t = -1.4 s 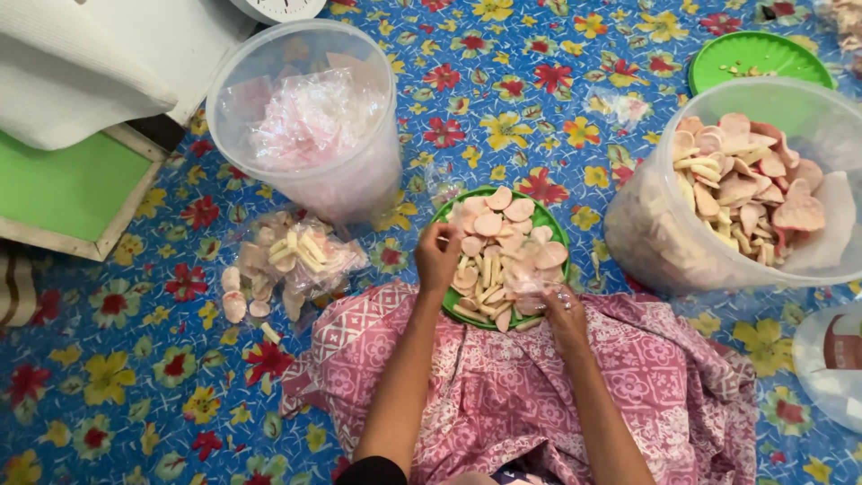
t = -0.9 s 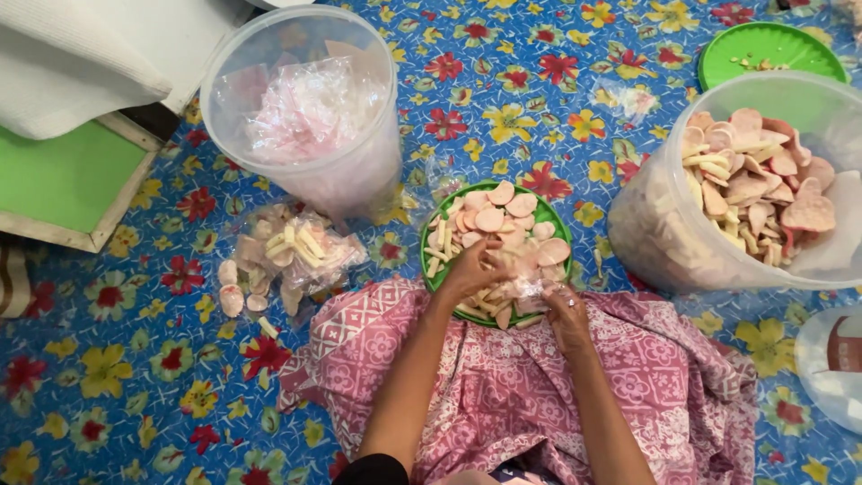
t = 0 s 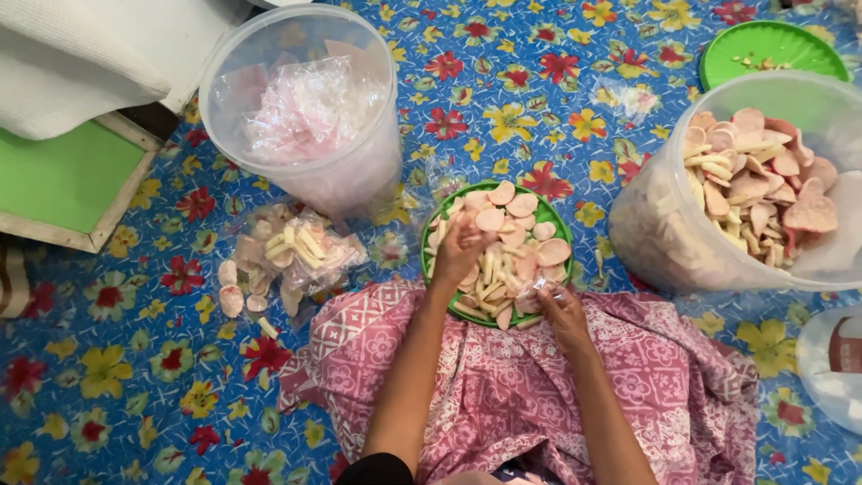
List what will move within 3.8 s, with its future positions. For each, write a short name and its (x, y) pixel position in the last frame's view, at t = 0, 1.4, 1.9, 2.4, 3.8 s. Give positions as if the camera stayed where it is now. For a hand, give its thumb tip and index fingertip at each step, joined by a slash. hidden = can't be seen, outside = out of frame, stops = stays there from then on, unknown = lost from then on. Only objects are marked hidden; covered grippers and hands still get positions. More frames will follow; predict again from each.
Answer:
left hand: (495, 238)/(467, 217) (479, 240)/(476, 224) (528, 281)/(525, 276) (527, 282)/(520, 276) (516, 281)/(516, 260)

